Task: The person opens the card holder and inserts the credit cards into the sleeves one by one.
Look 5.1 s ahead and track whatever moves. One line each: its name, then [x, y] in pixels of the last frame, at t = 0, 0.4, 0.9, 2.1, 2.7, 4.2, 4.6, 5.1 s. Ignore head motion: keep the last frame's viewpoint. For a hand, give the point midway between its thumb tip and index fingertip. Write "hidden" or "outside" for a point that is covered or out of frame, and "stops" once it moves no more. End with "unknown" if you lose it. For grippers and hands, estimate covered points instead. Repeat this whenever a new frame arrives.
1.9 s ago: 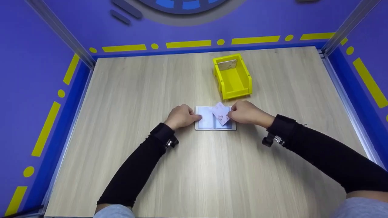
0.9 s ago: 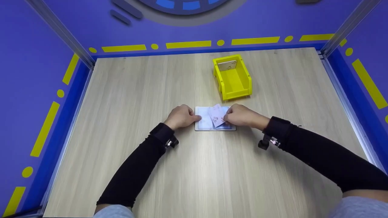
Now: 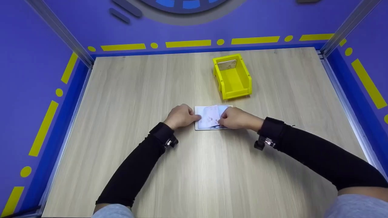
left hand: [198, 121] [198, 121] [198, 122] [198, 121] [198, 122] [208, 119] stops
right hand: [224, 126] [220, 127] [219, 126] [215, 122] [219, 118] [228, 115] stops

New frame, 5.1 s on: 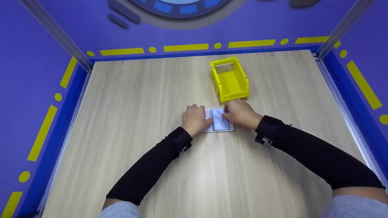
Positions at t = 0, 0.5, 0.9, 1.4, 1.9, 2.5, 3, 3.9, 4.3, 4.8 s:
left hand: [209, 120] [201, 120] [199, 124] [198, 125] [199, 125] [198, 125] [197, 122] [196, 124] [198, 126] [199, 127]
right hand: [226, 117] [225, 117] [227, 114] [226, 114] [224, 109] [225, 110] [223, 110] [214, 116] [213, 110] [231, 75]

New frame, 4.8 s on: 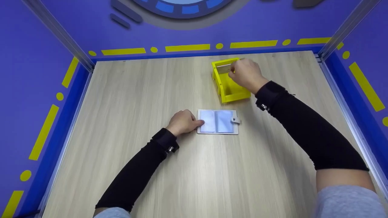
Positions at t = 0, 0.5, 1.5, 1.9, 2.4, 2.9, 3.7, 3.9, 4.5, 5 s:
pale pink printed card: [224, 68] [224, 68] [225, 68] [225, 67] [227, 64] [224, 78] [222, 112] [224, 115] [221, 117] [218, 118]
right hand: [232, 76] [237, 68] [234, 62] [236, 62] [238, 62] [236, 83] [233, 117] [236, 120] [234, 124] [230, 126]

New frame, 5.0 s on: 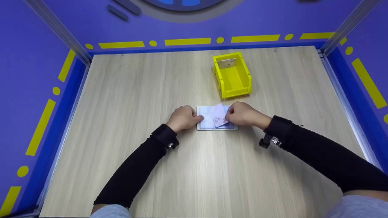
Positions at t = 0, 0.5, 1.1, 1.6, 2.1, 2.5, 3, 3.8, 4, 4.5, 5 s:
pale pink printed card: [219, 115] [213, 116] [210, 116] [207, 117] [206, 117] [210, 118] [210, 118] [210, 118] [210, 118] hidden hidden
right hand: [230, 122] [226, 124] [223, 124] [220, 125] [218, 125] [232, 119] [245, 118] [234, 109] [224, 110] [208, 112] [209, 118]

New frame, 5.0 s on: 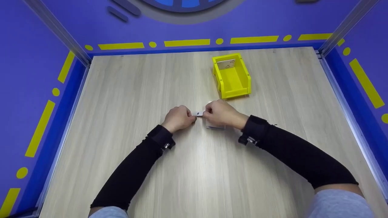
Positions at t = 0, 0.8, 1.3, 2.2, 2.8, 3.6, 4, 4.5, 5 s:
white card holder with clear sleeves: [212, 121] [215, 116] [212, 118] [209, 110] [206, 114] [210, 115] stops
left hand: [194, 122] [195, 122] [195, 122] [196, 123] [196, 117] [202, 119] [201, 116] [203, 113] [202, 117]
right hand: [209, 118] [224, 117] [218, 113] [210, 113] [210, 117] [224, 119] [223, 122] [221, 126] [222, 115]

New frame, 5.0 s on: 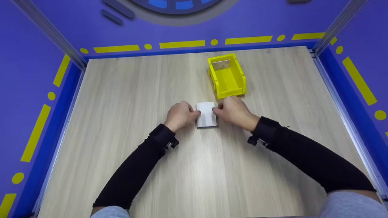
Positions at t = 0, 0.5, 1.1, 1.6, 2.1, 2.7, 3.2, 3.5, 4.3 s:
right hand: [218, 116] [217, 117] [210, 117] stops

